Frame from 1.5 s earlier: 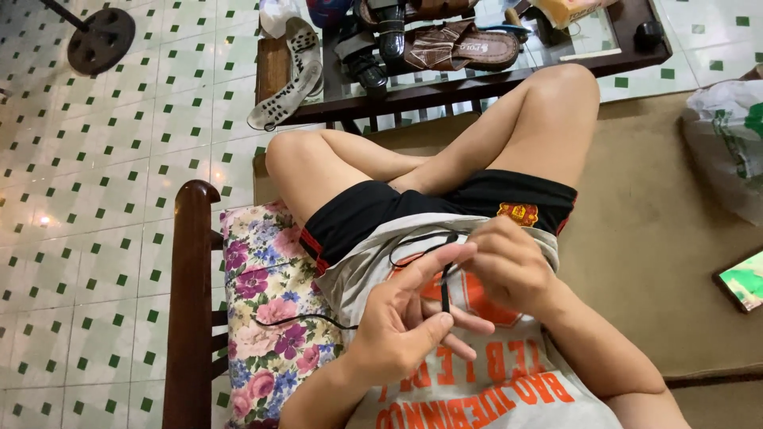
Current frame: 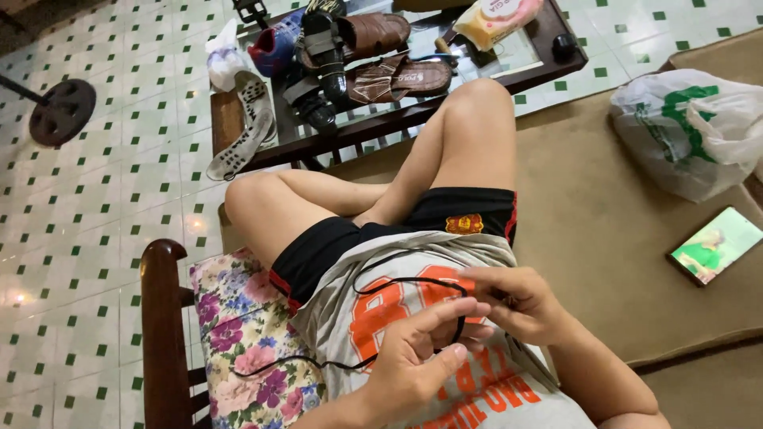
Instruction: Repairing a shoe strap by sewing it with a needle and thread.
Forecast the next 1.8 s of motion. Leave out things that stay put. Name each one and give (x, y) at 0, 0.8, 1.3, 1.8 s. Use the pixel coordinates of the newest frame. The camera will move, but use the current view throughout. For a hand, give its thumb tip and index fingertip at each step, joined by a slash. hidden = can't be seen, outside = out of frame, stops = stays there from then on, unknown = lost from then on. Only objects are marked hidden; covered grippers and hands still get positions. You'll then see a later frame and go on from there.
thin black cord: (460, 319) (473, 310) (448, 293) (442, 288)
left hand: (463, 350)/(476, 304) (471, 347)/(488, 312) (450, 332)/(467, 315) (444, 324)/(461, 301)
right hand: (481, 302)/(461, 273) (488, 291)/(481, 291) (456, 272)/(446, 273) (449, 271)/(440, 272)

